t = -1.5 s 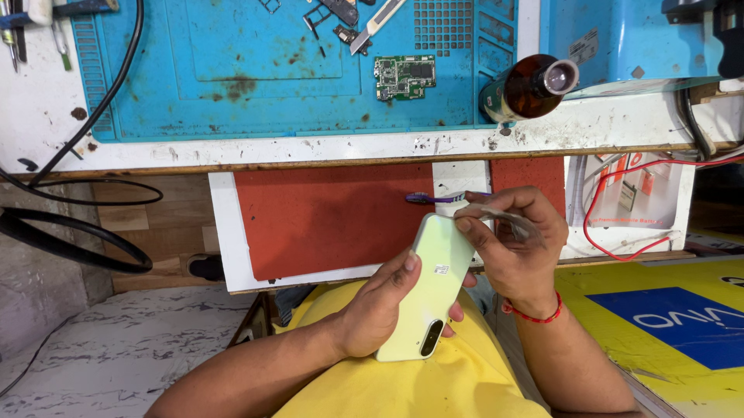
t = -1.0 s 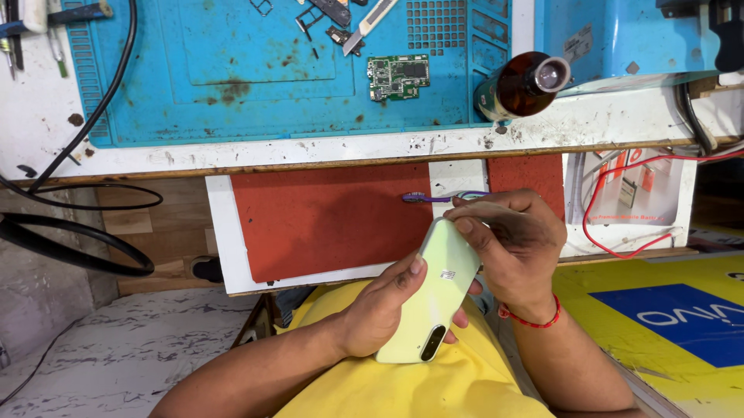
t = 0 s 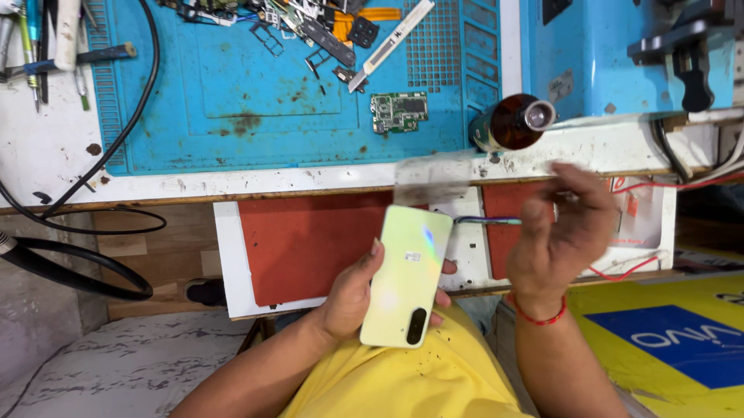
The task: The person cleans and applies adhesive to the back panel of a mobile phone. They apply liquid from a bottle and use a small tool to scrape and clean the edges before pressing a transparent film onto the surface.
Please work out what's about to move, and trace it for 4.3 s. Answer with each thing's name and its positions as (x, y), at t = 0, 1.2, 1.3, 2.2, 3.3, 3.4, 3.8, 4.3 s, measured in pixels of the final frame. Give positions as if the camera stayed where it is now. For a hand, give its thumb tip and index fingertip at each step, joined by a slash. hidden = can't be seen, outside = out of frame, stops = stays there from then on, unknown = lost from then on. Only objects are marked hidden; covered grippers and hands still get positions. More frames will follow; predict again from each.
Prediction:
pale green smartphone: (406, 276) (397, 247) (397, 247) (400, 251) (395, 257) (397, 257) (397, 257) (408, 260)
brown bottle: (511, 124) (464, 173) (463, 174) (477, 167) (515, 122) (523, 121) (504, 114) (504, 114)
transparent plastic sheet: (432, 181) (416, 139) (417, 139) (422, 142) (409, 148) (413, 149) (414, 149) (440, 156)
left hand: (375, 238)/(437, 241) (368, 206)/(431, 211) (368, 205)/(431, 210) (373, 208)/(433, 212) (364, 216)/(428, 219) (365, 216)/(428, 219) (368, 216)/(431, 219) (381, 224)/(431, 228)
right hand: (522, 194)/(564, 166) (483, 187)/(459, 166) (485, 183)/(458, 168) (487, 176)/(498, 148) (477, 141)/(527, 121) (481, 138)/(529, 124) (485, 176)/(548, 147) (377, 299)/(397, 230)

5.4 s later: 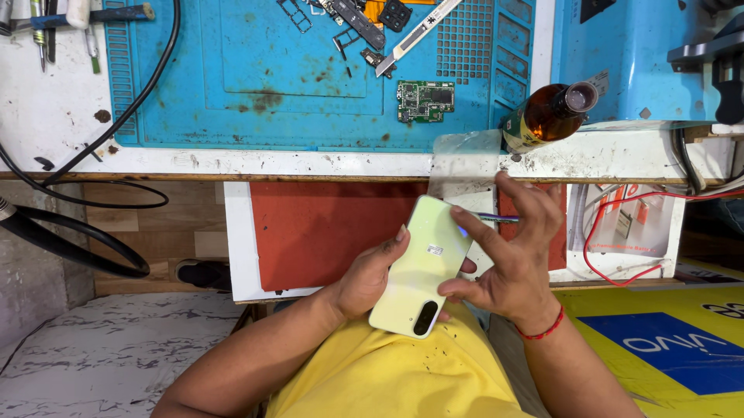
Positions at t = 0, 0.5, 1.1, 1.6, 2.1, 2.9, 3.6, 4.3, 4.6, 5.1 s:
pale green smartphone: (422, 267) (426, 272) (426, 272) (423, 283) (417, 283) (428, 287) (427, 294) (421, 284) (426, 287) (434, 302)
transparent plastic sheet: (464, 166) (474, 172) (472, 178) (474, 200) (497, 217) (546, 217) (510, 238) (530, 235) (541, 220) (522, 245)
left hand: (400, 227)/(456, 241) (407, 233)/(459, 246) (404, 232)/(458, 246) (411, 246)/(457, 264) (404, 246)/(449, 264) (408, 249)/(460, 260) (413, 260)/(455, 268) (400, 247)/(452, 255) (405, 251)/(455, 260) (414, 262)/(460, 271)
right hand: (434, 291)/(457, 212) (439, 302)/(466, 222) (448, 307)/(473, 244) (458, 220)/(464, 154) (477, 227)/(487, 201) (546, 231)/(555, 221) (522, 244)/(499, 224) (522, 262)/(533, 211) (522, 232)/(533, 224) (496, 245)/(494, 234)

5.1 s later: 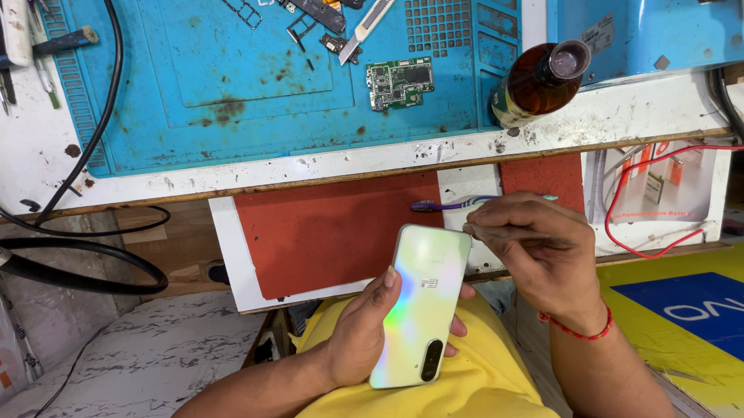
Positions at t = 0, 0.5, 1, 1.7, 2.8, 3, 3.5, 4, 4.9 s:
transparent plastic sheet: (517, 233) (516, 247) (520, 250) (523, 247) (528, 283) (551, 285) (527, 264) (527, 251) (522, 252)
left hand: (393, 267)/(451, 267) (394, 269)/(450, 267) (397, 266)/(455, 265) (386, 253)/(454, 258) (388, 255)/(453, 260) (389, 256)/(454, 258) (396, 263)/(457, 266) (395, 261)/(457, 262) (402, 267)/(457, 273)
right hand: (489, 235)/(485, 223) (480, 243)/(494, 236) (483, 238)/(505, 233) (494, 239)/(513, 230) (486, 264)/(515, 277) (503, 263)/(530, 268) (500, 246)/(506, 235) (493, 242)/(506, 238) (481, 240)/(500, 238)

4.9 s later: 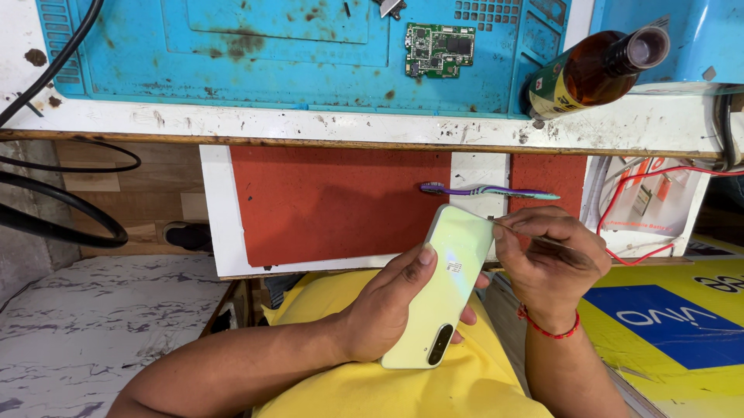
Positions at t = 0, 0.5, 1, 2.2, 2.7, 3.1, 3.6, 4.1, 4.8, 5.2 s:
transparent plastic sheet: (544, 244) (545, 255) (541, 243) (540, 246) (528, 247) (535, 240) (535, 237) (531, 229) (521, 221) (515, 232)
left hand: (429, 245)/(476, 258) (437, 257)/(476, 259) (433, 257)/(474, 259) (436, 257)/(475, 259) (440, 259)/(473, 280) (452, 261)/(480, 285) (448, 257)/(483, 268) stops
right hand: (501, 228)/(523, 227) (499, 230)/(522, 230) (498, 230)/(517, 222) (492, 231)/(510, 223) (483, 228)/(499, 222) (486, 228)/(499, 219) (489, 229)/(493, 214) (481, 214)/(496, 211) (484, 220)/(484, 209) (486, 227)/(483, 209)

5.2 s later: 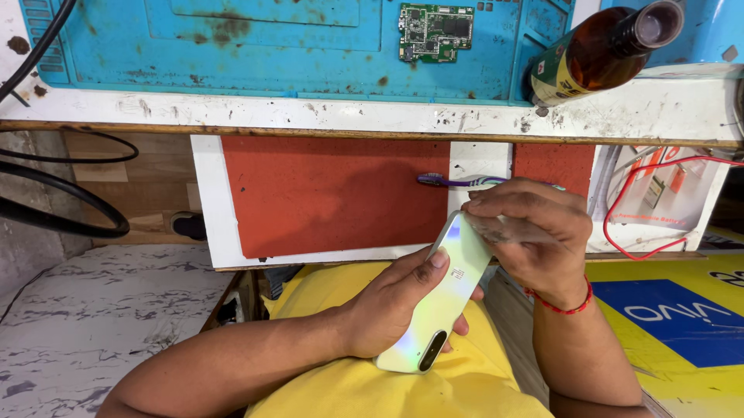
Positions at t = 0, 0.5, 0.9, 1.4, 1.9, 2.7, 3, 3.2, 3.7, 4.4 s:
transparent plastic sheet: (511, 229) (503, 225) (494, 232) (502, 233) (500, 240) (509, 211) (503, 216) (504, 223) (497, 241) (508, 233)
left hand: (441, 250)/(476, 264) (439, 249)/(476, 268) (441, 250)/(474, 269) (449, 253)/(478, 280) (445, 248)/(474, 287) (436, 243)/(474, 282) (435, 246)/(474, 282) (437, 249)/(471, 280) (431, 247)/(469, 283) (432, 226)/(482, 272)
right hand: (482, 223)/(478, 205) (477, 214)/(481, 209) (472, 216)/(472, 211) (489, 223)/(477, 217) (483, 230)/(469, 224) (477, 226)/(471, 220) (472, 228)/(468, 223) (479, 228)/(468, 225) (472, 238)/(460, 227) (490, 233)/(469, 211)

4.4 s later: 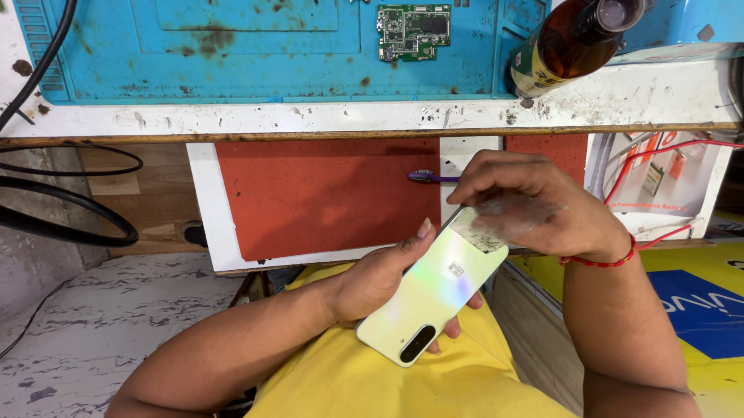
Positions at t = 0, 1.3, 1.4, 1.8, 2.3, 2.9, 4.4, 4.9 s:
pale green smartphone: (432, 286) (399, 224) (402, 226) (407, 231) (407, 231) (397, 234) (391, 294) (391, 295)
brown bottle: (570, 44) (520, 120) (517, 120) (516, 127) (538, 110) (534, 32) (499, 46) (499, 46)
transparent plastic sheet: (500, 223) (410, 104) (417, 106) (424, 112) (430, 114) (420, 121) (474, 231) (469, 232)
left hand: (424, 220)/(479, 264) (372, 153)/(451, 191) (373, 152)/(453, 193) (379, 158)/(457, 201) (382, 161)/(456, 202) (375, 167)/(450, 213) (415, 234)/(435, 302) (411, 230)/(435, 296)
right hand: (482, 224)/(460, 203) (535, 125)/(508, 108) (537, 129)/(504, 113) (529, 133)/(495, 132) (518, 117)/(556, 79) (465, 67)/outside (458, 243)/(453, 231) (450, 243)/(447, 230)

